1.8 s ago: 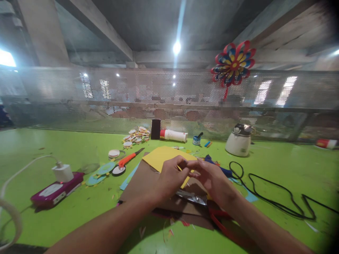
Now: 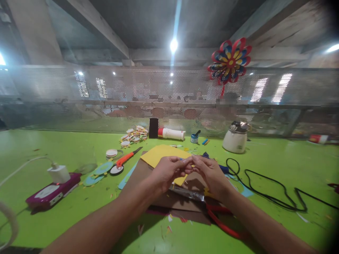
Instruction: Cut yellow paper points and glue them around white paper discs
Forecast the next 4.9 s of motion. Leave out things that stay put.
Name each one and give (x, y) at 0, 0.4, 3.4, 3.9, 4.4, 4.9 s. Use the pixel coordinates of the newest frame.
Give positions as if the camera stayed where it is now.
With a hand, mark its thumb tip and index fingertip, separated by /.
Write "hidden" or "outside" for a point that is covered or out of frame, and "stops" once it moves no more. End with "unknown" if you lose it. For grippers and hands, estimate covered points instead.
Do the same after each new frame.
right hand: (192, 158)/(185, 162) (190, 159)/(183, 163) (185, 164)/(187, 175) (183, 169)/(183, 176) (180, 176)/(174, 175) (180, 175)/(174, 177)

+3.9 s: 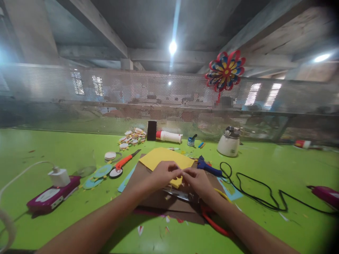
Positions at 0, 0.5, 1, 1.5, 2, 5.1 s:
left hand: (182, 172)/(182, 176) (183, 173)/(178, 178) (179, 177)/(178, 179) (176, 183)/(171, 192) (180, 182)/(178, 193) (167, 179)/(165, 184)
right hand: (181, 173)/(180, 179) (178, 180)/(172, 178) (178, 179)/(172, 180) (176, 185)/(171, 191) (179, 179)/(181, 195) unknown

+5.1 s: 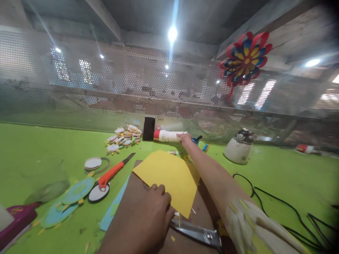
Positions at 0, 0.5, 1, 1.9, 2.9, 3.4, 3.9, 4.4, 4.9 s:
stack of red and white paper cups: hidden hidden hidden (179, 179) (176, 185) (182, 182) (195, 147) (183, 128) (172, 136)
left hand: (173, 206)/(170, 212) (172, 206)/(169, 210) (170, 202)/(168, 201) (168, 191)/(162, 175) (170, 194)/(162, 183) unknown

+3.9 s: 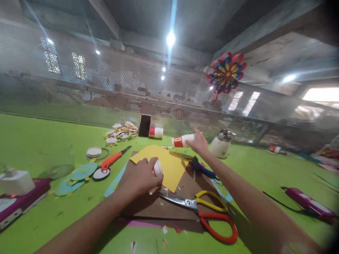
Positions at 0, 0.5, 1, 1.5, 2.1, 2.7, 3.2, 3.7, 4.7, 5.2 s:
stack of red and white paper cups: (184, 141) (175, 126) (166, 133) (163, 134) (165, 134) stops
red and white paper cup: (156, 169) (157, 171) (157, 171) (157, 170) (160, 169) (164, 173) (164, 171) (163, 168) hidden hidden
red and white paper cup: hidden hidden hidden hidden (166, 168) (172, 171) (184, 149) (164, 140) stops
left hand: (159, 174)/(157, 161) (159, 176)/(158, 165) (160, 176)/(159, 164) (160, 175)/(158, 165) (163, 179)/(161, 166) (169, 185)/(168, 172) (168, 189)/(168, 175) (165, 177)/(166, 161) unknown
right hand: (187, 141)/(193, 129) (172, 126)/(175, 122) (169, 130)/(172, 128) (167, 131)/(169, 130) (170, 167)/(168, 170) (175, 174)/(178, 183) (189, 142)/(189, 141) (189, 151)/(187, 151) (180, 220)/(173, 241) (183, 245)/(172, 244)

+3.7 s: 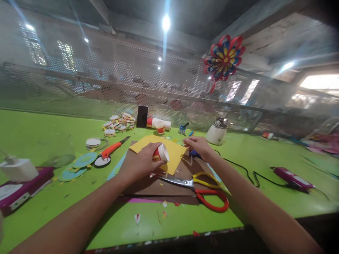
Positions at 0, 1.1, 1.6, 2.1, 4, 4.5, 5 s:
red and white paper cup: (160, 153) hidden hidden hidden (172, 153) (172, 151) (173, 150)
right hand: (186, 137)/(184, 138) (176, 190)/(171, 208) (179, 208)/(170, 211) (183, 201)/(173, 205) (182, 152)/(178, 156) (180, 154)/(176, 157) (181, 154)/(176, 154)

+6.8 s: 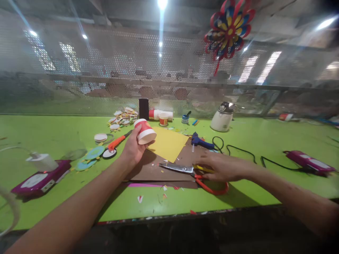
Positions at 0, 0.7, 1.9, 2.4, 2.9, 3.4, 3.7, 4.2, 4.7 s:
large scissors with red and yellow handles: (193, 171) (200, 168) (175, 149) (173, 151) (172, 151) (173, 150) (174, 150) (176, 154) (176, 153)
left hand: (140, 126)/(145, 126) (143, 122)/(147, 126) (138, 124)/(140, 120) (143, 125)/(145, 122) (144, 126)/(147, 123) (147, 131)/(148, 126) stops
right hand: (203, 175)/(196, 169) (203, 171)/(193, 165) (173, 159)/(172, 156) (171, 159)/(172, 161) (171, 159)/(171, 162) (170, 159)/(170, 161) (171, 158)/(171, 163) (172, 160)/(170, 165) (173, 160)/(172, 167)

